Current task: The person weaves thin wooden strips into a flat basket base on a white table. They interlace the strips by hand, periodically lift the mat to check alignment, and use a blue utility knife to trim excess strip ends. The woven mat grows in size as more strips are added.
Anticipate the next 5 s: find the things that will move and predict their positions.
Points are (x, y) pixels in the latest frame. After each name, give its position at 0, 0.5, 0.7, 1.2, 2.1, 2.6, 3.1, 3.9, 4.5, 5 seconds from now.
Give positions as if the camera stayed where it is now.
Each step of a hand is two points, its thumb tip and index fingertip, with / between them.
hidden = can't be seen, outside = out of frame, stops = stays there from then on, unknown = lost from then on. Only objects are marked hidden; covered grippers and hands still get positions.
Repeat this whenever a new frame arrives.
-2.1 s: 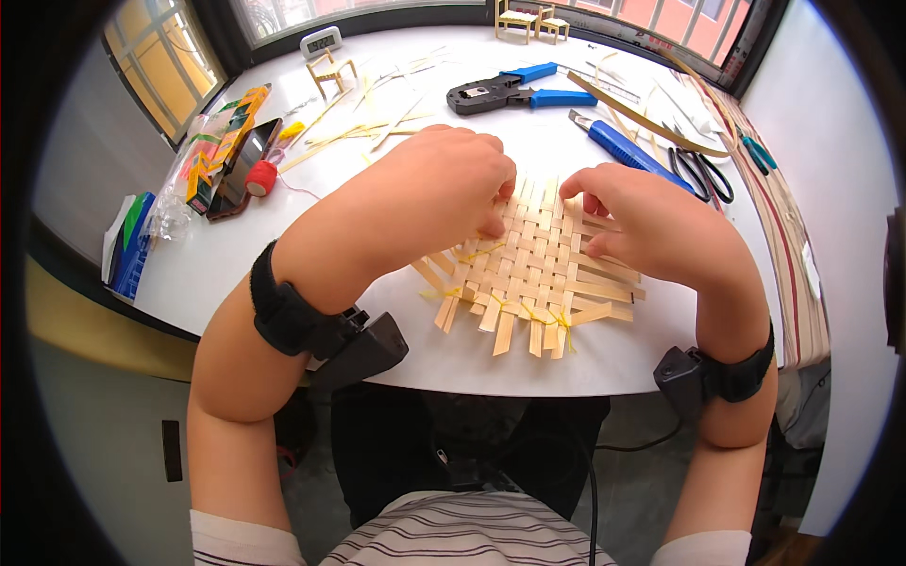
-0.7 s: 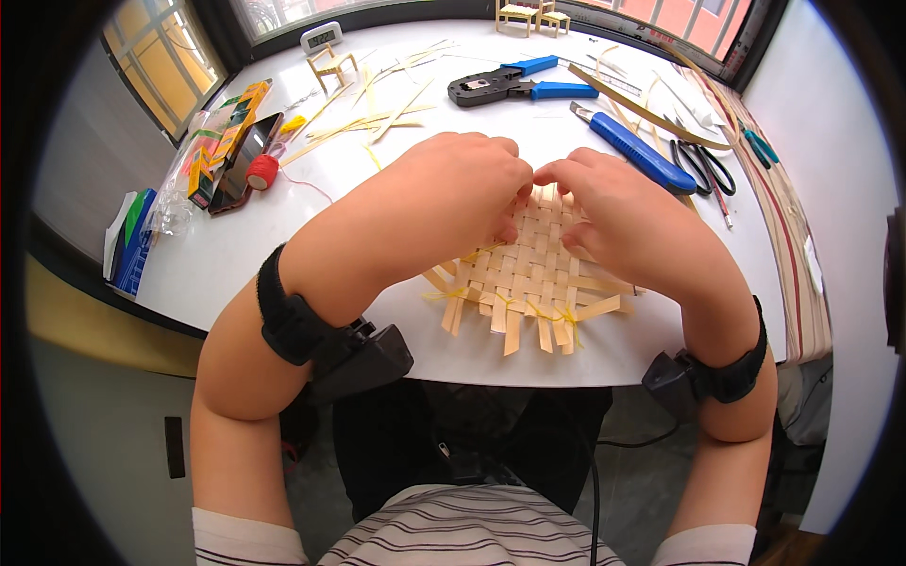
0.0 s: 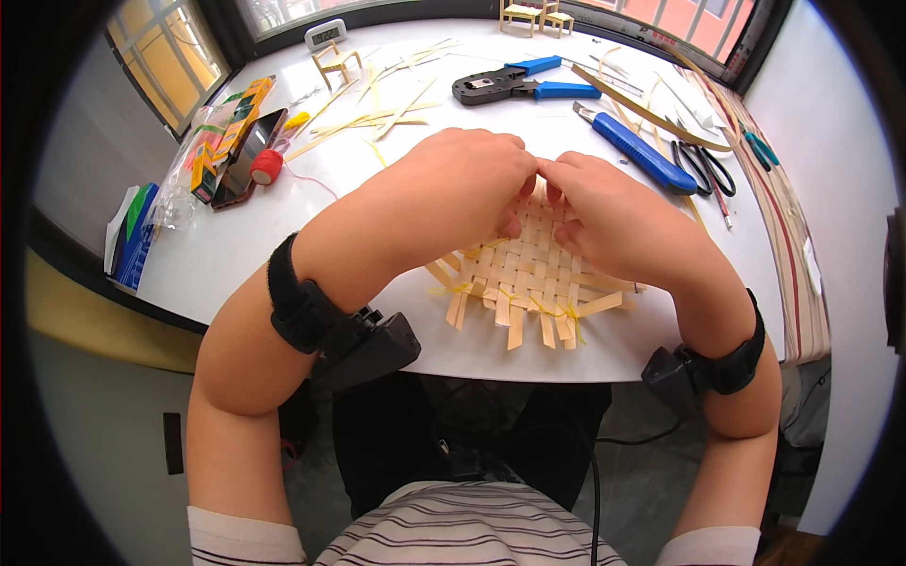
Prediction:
left hand: (496, 221)/(508, 197) (510, 229)/(528, 201) (518, 234)/(527, 207) (513, 204)/(512, 188) (504, 231)/(518, 197) (502, 233)/(516, 200) (505, 238)/(517, 202) (473, 230)/(490, 192) (488, 209)/(495, 176) (460, 170)/(442, 160)
right hand: (571, 230)/(540, 188) (615, 213)/(604, 180) (617, 232)/(613, 206) (593, 219)/(590, 199) (572, 233)/(562, 202) (574, 232)/(563, 207) (574, 234)/(566, 205) (578, 244)/(565, 201) (578, 237)/(563, 198) (588, 184)/(587, 165)

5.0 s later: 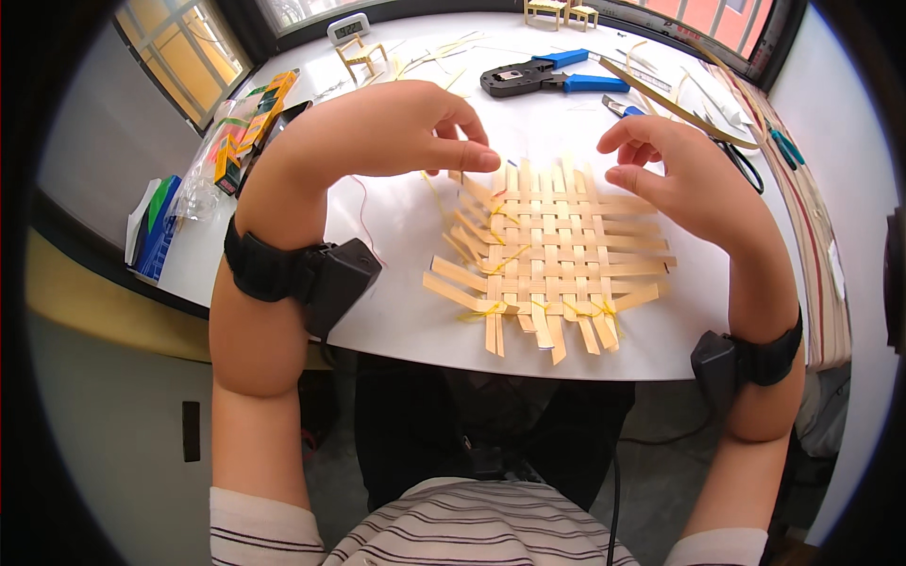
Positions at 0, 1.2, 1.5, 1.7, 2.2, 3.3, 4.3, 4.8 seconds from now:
woven wooden strip mat: (548, 255) (596, 139) (607, 122) (618, 106) (627, 99) (565, 169) stops
thin yellow string: (433, 194) (433, 194) (433, 194) (433, 194) (433, 194) (415, 135) (459, 160) hidden
left hand: (490, 161)/(470, 150) (451, 71)/(444, 63) (457, 136)/(473, 115) (513, 154)/(528, 131) (509, 92)/(525, 78) (489, 16)/(497, 51) (481, 25)/(473, 53) (443, 20)/(437, 42)
right hand: (618, 177)/(617, 158) (655, 86)/(651, 84) (667, 80)/(662, 78) (681, 72)/(672, 69) (692, 69)/(680, 64) (659, 94)/(668, 106) (710, 51)/(685, 62) (791, 62)/(783, 70)

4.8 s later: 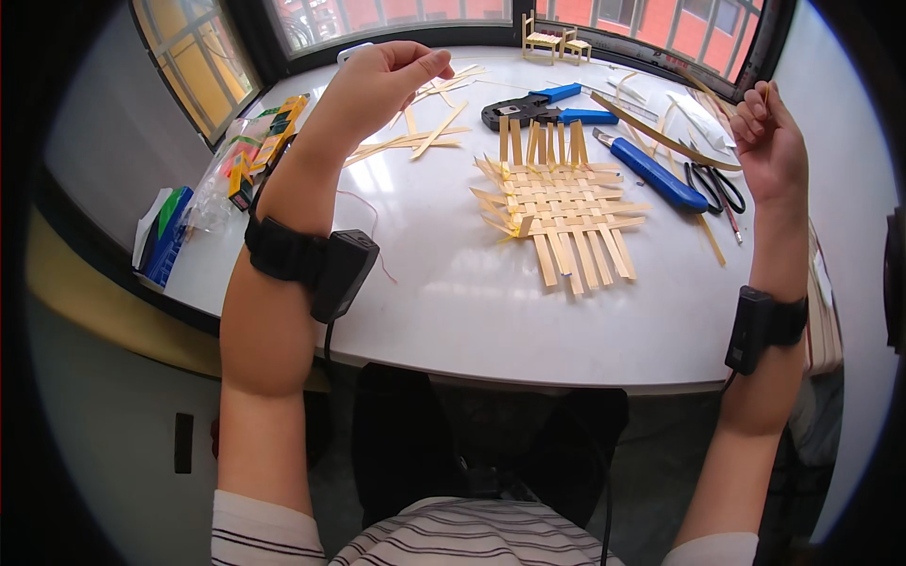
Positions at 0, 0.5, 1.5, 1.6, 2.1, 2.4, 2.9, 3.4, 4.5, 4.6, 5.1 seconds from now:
left hand: (452, 60)/(445, 79) (430, 40)/(430, 57) (535, 295)/(541, 221) (537, 286)/(537, 225) (546, 250)/(565, 180) (544, 251)/(567, 183) (494, 240)/(507, 210) (506, 227)/(508, 221) (507, 225)/(504, 224) (506, 224)/(504, 222) (523, 225)/(519, 213)
right hand: (768, 84)/(760, 93) (823, 122)/(813, 122) (625, 136)/(621, 124) (619, 141)/(621, 128) (571, 237)/(561, 222) (563, 245)/(547, 230) (554, 248)/(546, 231) (545, 243)/(545, 230) (538, 217)/(548, 219) (538, 217)/(546, 218) (560, 202)/(561, 190)

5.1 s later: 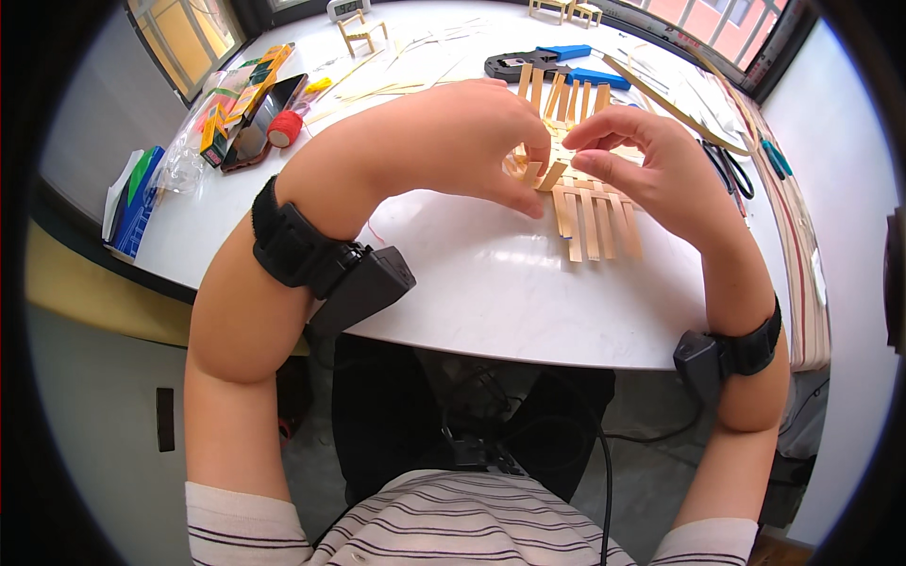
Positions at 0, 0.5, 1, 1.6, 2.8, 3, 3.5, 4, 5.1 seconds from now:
woven wooden strip mat: (572, 158) (591, 153) (580, 122) (579, 114) (543, 46) (541, 17) (574, 52) (556, 58) (562, 133)
thin yellow string: hidden (700, 193) (694, 188) (691, 183) (687, 177) (684, 179) (627, 175) (605, 196) (650, 196)
left hand: (529, 184)/(524, 172) (541, 163)/(523, 160) (559, 99)/(535, 111) (559, 68)/(539, 99) outside outside outside outside (611, 137)/(598, 140)
right hand: (573, 162)/(573, 150) (655, 91)/(649, 85) (668, 140)/(660, 125) (669, 147)/(663, 136) (675, 124)/(666, 122) (675, 125)/(668, 124) (641, 106)/(622, 84) (704, 69)/(688, 72) (624, 106)/(619, 112)

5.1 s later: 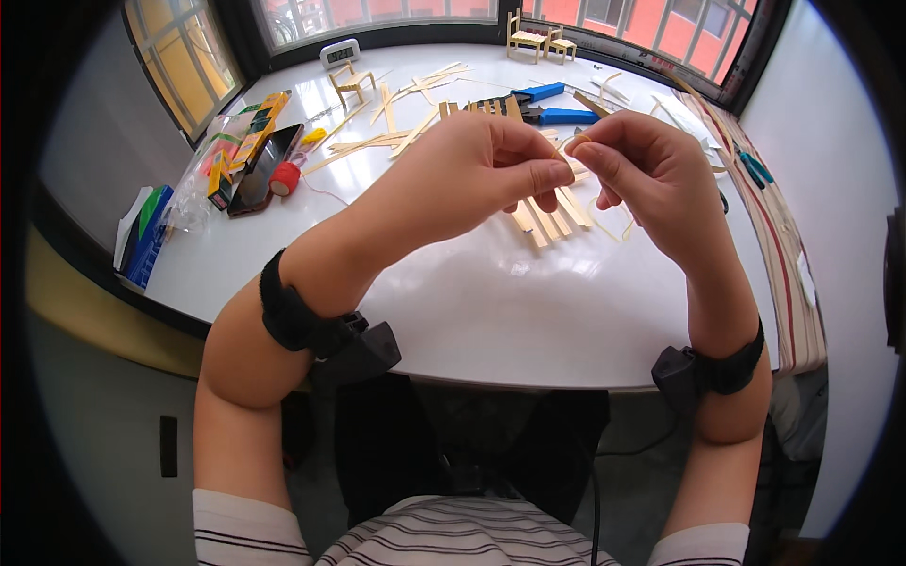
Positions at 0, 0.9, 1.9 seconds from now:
left hand: (567, 177)/(560, 179) (535, 154)/(533, 141) (493, 215)/(496, 181)
right hand: (578, 147)/(577, 152) (591, 130)/(564, 112) (583, 134)/(577, 135)

